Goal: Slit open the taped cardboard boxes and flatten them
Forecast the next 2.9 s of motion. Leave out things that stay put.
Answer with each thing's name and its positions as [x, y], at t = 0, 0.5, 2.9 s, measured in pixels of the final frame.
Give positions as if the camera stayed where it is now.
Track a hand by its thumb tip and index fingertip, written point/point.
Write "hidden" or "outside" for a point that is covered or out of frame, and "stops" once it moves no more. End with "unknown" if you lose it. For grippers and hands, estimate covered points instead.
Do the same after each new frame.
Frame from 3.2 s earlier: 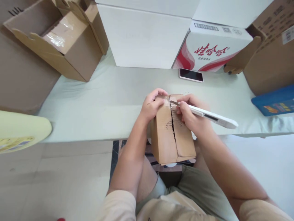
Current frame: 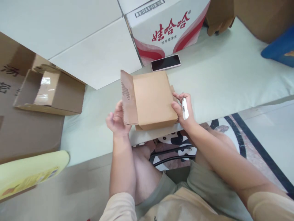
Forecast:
white utility knife: [185, 108] [189, 107] [208, 98]
small brown cardboard box: [151, 99] [151, 92] [137, 105]
left hand: [110, 111]/[123, 103] [142, 113]/[130, 105] [106, 104]/[115, 102]
right hand: [171, 103]/[178, 99] [177, 103]/[179, 98] [189, 94]/[181, 96]

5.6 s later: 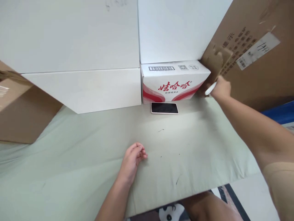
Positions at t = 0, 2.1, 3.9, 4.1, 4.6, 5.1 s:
white utility knife: [211, 88] outside hidden outside [127, 211] [121, 196]
small brown cardboard box: [216, 64] [205, 78] stops
small brown cardboard box: [23, 110] [125, 205] [131, 175] [107, 198] [128, 188] [133, 189]
left hand: [144, 146]/[143, 150] [45, 197]/[69, 181] [100, 167]/[106, 179] [78, 165]/[87, 147] [91, 171]/[94, 158] [92, 169]/[94, 160]
right hand: [207, 87]/[210, 84] outside outside outside [101, 180]/[105, 180] [105, 173]/[105, 177]

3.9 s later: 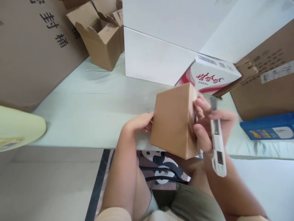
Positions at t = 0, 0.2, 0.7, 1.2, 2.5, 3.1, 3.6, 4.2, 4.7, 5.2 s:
white utility knife: [217, 140] [195, 144] [200, 117] [186, 118] [190, 123] [193, 118] [196, 112] [199, 102] [194, 112] [201, 115]
small brown cardboard box: [175, 120] [165, 124] [162, 132] [164, 133] [163, 134] [163, 134] [164, 134] [165, 131] [166, 137] [168, 139]
left hand: [156, 110]/[154, 120] [150, 100]/[150, 94] [155, 108]/[157, 101] stops
right hand: [195, 127]/[207, 122] [173, 134]/[176, 128] [176, 107]/[178, 108] [171, 108]/[173, 109] [171, 113]/[171, 115] [173, 112]/[174, 114] [174, 109]/[175, 111] [175, 106]/[177, 106] [174, 107]/[177, 108] [174, 113]/[177, 114]

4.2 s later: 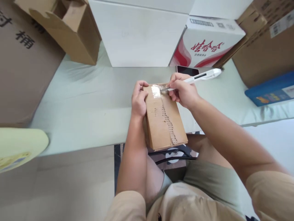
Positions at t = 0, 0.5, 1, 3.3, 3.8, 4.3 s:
white utility knife: [195, 79] [191, 91] [200, 93] [217, 118] [212, 113] [205, 115]
small brown cardboard box: [164, 118] [166, 123] [167, 125] [189, 94] [189, 93] [182, 89]
left hand: [147, 95]/[147, 89] [151, 91]/[153, 92] [154, 92]/[151, 95] unknown
right hand: [170, 89]/[172, 89] [169, 91]/[173, 91] [170, 97]/[173, 98] [204, 114]/[213, 111] [205, 105]/[211, 106] [199, 107]/[204, 106]

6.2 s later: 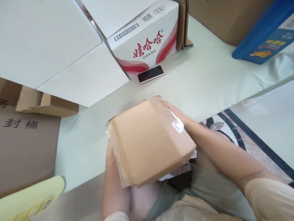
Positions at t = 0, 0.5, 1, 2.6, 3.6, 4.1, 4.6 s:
white utility knife: hidden [182, 110] [180, 106] [228, 31] [29, 112] [122, 163] [153, 168]
small brown cardboard box: hidden [154, 151] [123, 113] [171, 20] stops
small brown cardboard box: [47, 103] [47, 103] [47, 103] [47, 103] [46, 108] [102, 142] [117, 142]

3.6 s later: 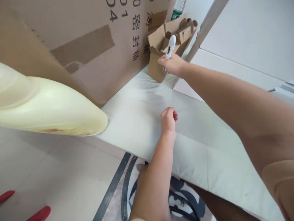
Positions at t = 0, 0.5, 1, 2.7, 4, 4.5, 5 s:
white utility knife: [170, 49] outside outside hidden outside hidden outside
small brown cardboard box: [161, 55] [197, 139] [226, 162] [227, 141] [229, 118] [235, 137] [227, 141]
left hand: [173, 111]/[175, 115] [154, 112]/[161, 110] [239, 128]/[220, 131] [232, 126]/[218, 115] [186, 114]/[188, 112] [215, 128]/[210, 130] [200, 120]/[196, 112]
right hand: [158, 62]/[159, 64] [256, 175]/[248, 178] outside/[253, 204] unknown

